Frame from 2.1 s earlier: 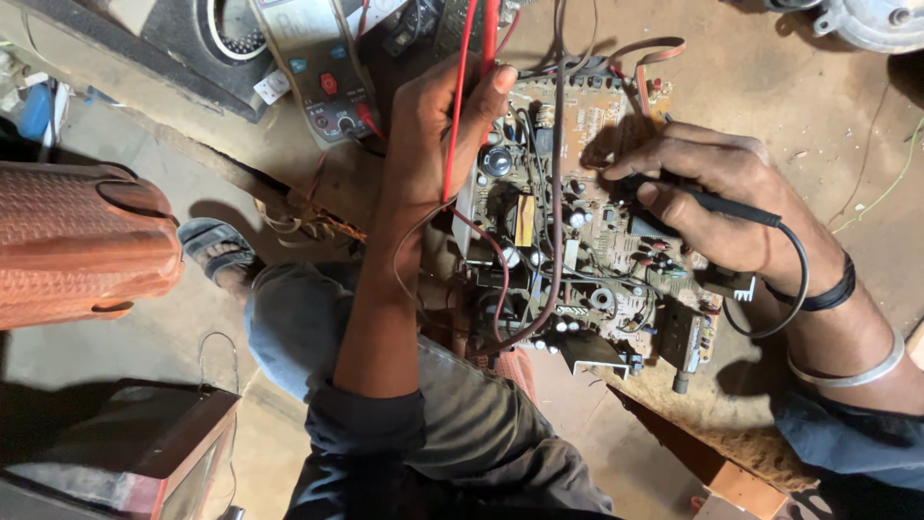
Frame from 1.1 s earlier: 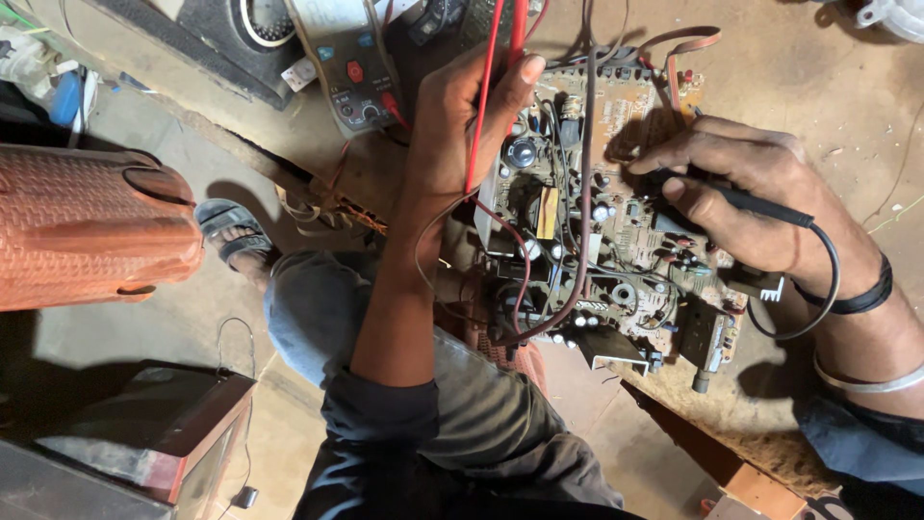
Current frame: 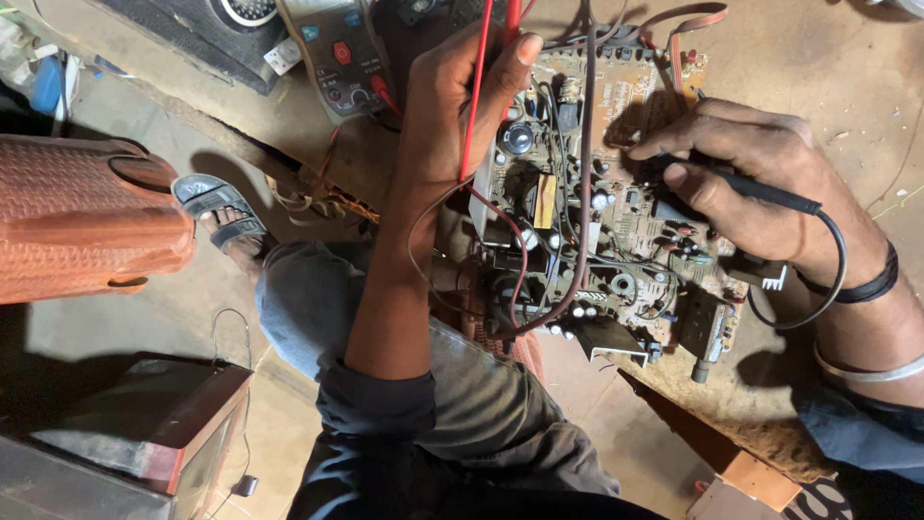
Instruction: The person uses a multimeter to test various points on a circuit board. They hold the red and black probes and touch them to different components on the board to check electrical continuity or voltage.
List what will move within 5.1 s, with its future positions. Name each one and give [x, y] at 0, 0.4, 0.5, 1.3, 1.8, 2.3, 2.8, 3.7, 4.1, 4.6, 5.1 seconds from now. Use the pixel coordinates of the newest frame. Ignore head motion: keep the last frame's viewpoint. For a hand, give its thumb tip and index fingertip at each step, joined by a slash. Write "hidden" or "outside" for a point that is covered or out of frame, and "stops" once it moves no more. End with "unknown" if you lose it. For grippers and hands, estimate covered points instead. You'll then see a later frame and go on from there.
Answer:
red multimeter probe: [513, 17] [513, 19] [512, 20] [513, 23] [513, 25] [514, 24] [516, 26] [513, 24] [512, 22] [515, 0] outside
left hand: [535, 51]/[531, 53] [531, 51]/[535, 39] [534, 50]/[534, 45] [533, 49]/[533, 41] [536, 45]/[527, 59] [536, 51]/[530, 48] [538, 47]/[526, 50] [536, 51]/[536, 32] [531, 49]/[533, 31] [535, 47]/[529, 56] [535, 49]/[529, 63]

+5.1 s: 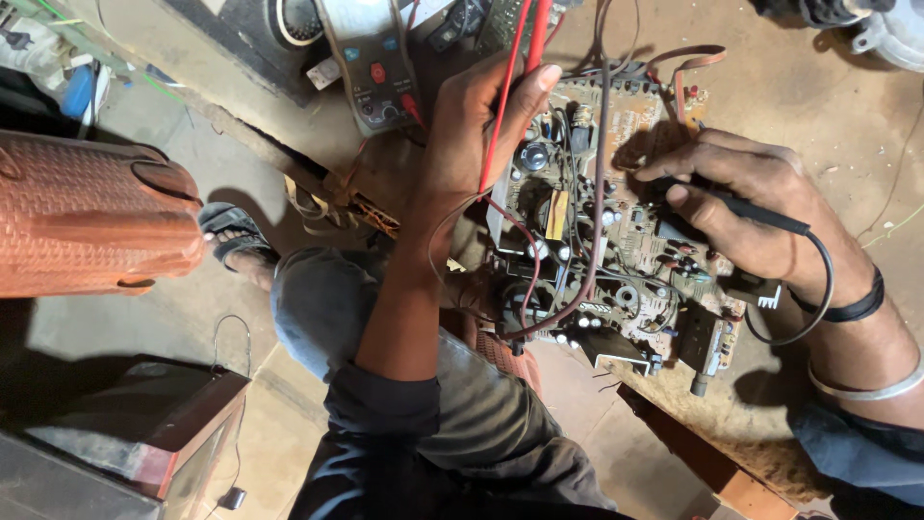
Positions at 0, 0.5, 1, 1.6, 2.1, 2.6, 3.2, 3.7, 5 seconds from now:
red multimeter probe: [539, 32] [545, 32] [549, 38] [554, 60] [560, 66] [556, 55] [530, 66] [544, 89] [561, 72]
left hand: [553, 75]/[545, 88] [555, 81]/[544, 80] [566, 79]/[553, 64] [530, 88]/[506, 3] [533, 90]/outside [571, 103]/[529, 23] [558, 76]/[524, 66] [523, 142]/[499, 34] [533, 120]/[538, 50]

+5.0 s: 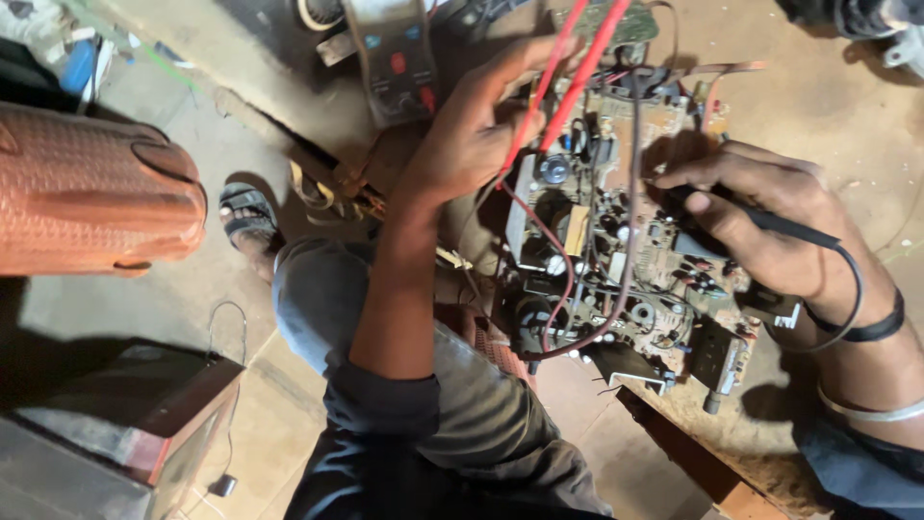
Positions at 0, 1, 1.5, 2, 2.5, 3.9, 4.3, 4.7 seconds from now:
red multimeter probe: [586, 69] [559, 55] [559, 60] [557, 60] [548, 62] [550, 52] [541, 60] [544, 61]
left hand: [554, 117]/[564, 45] [560, 95]/[554, 98] [562, 97]/[566, 89] [564, 90]/[548, 92] [555, 87]/[564, 68] [559, 122]/[557, 84] [559, 134]/[541, 93] [562, 134]/[541, 95]

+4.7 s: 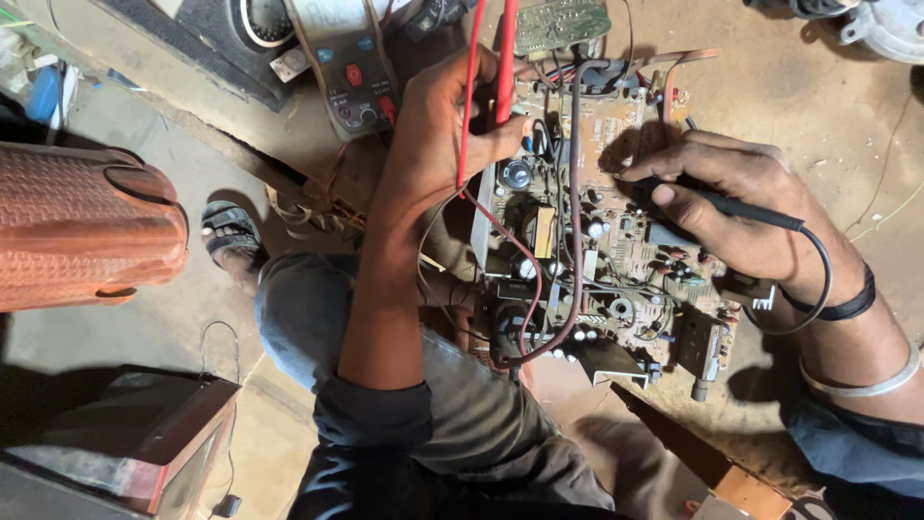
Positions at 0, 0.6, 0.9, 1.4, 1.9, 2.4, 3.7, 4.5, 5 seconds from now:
left hand: [531, 130]/[507, 93] [534, 126]/[511, 91] [537, 128]/[509, 95] [535, 130]/[521, 70] [536, 128]/[519, 70] [533, 127]/[518, 74] [532, 123]/[520, 77] [533, 128]/[519, 78] [532, 129]/[513, 85]

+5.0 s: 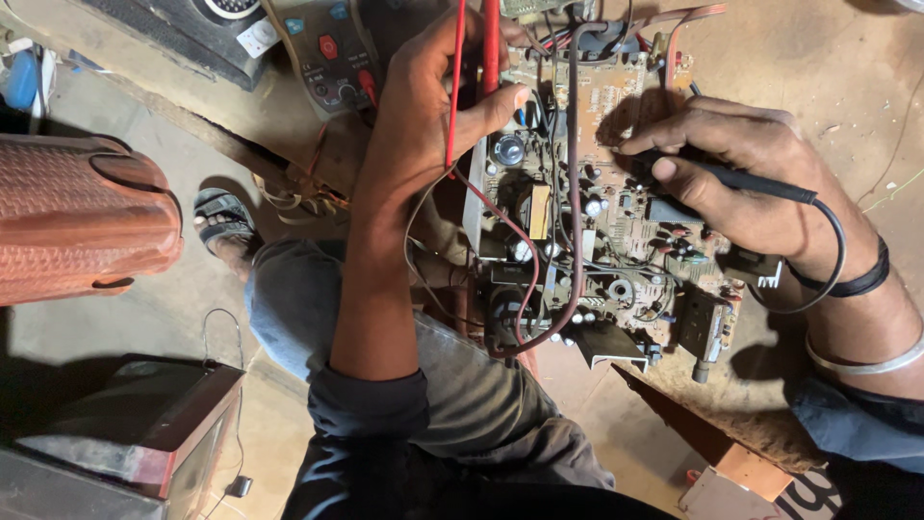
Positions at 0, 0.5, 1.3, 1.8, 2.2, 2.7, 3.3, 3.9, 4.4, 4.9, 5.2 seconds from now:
red multimeter probe: [491, 40] [489, 44] [490, 45] [491, 44] [493, 44] [494, 48] [494, 57] [495, 66] [501, 75] stops
left hand: [525, 101]/[503, 53] [523, 103]/[506, 41] [528, 102]/[509, 45] [528, 101]/[511, 39] [530, 100]/[513, 38] [531, 98]/[514, 42] [529, 97]/[512, 39] [532, 96]/[492, 73] [536, 93]/[496, 76] [541, 96]/[498, 79] [538, 95]/[498, 71]

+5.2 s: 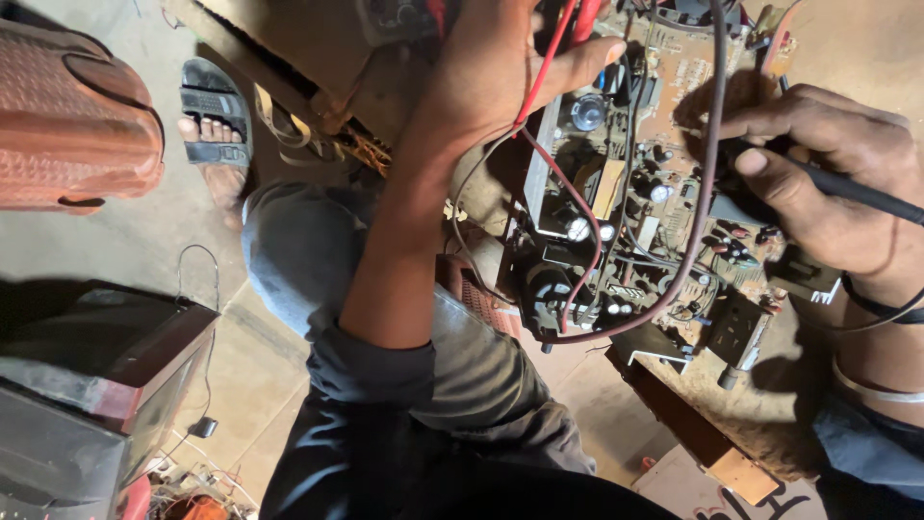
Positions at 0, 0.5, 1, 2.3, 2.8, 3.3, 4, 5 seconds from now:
red multimeter probe: [586, 20] [583, 20] [584, 15] outside outside outside outside outside
black multimeter probe: [826, 179] [828, 181] [833, 182] [795, 181] [797, 177] [880, 163] [765, 180] [744, 184]
left hand: [620, 50]/[584, 13] [614, 50]/[580, 12] [616, 47]/outside [615, 50]/outside [611, 45]/outside [605, 46]/outside [599, 49]/outside [602, 49]/outside
right hand: [735, 156]/[727, 122] [737, 162]/[725, 127] [738, 157]/[730, 125] [723, 174]/[745, 154] [724, 167]/[748, 149] [784, 146]/[811, 124] [735, 190]/[707, 148] [710, 196]/[684, 149]

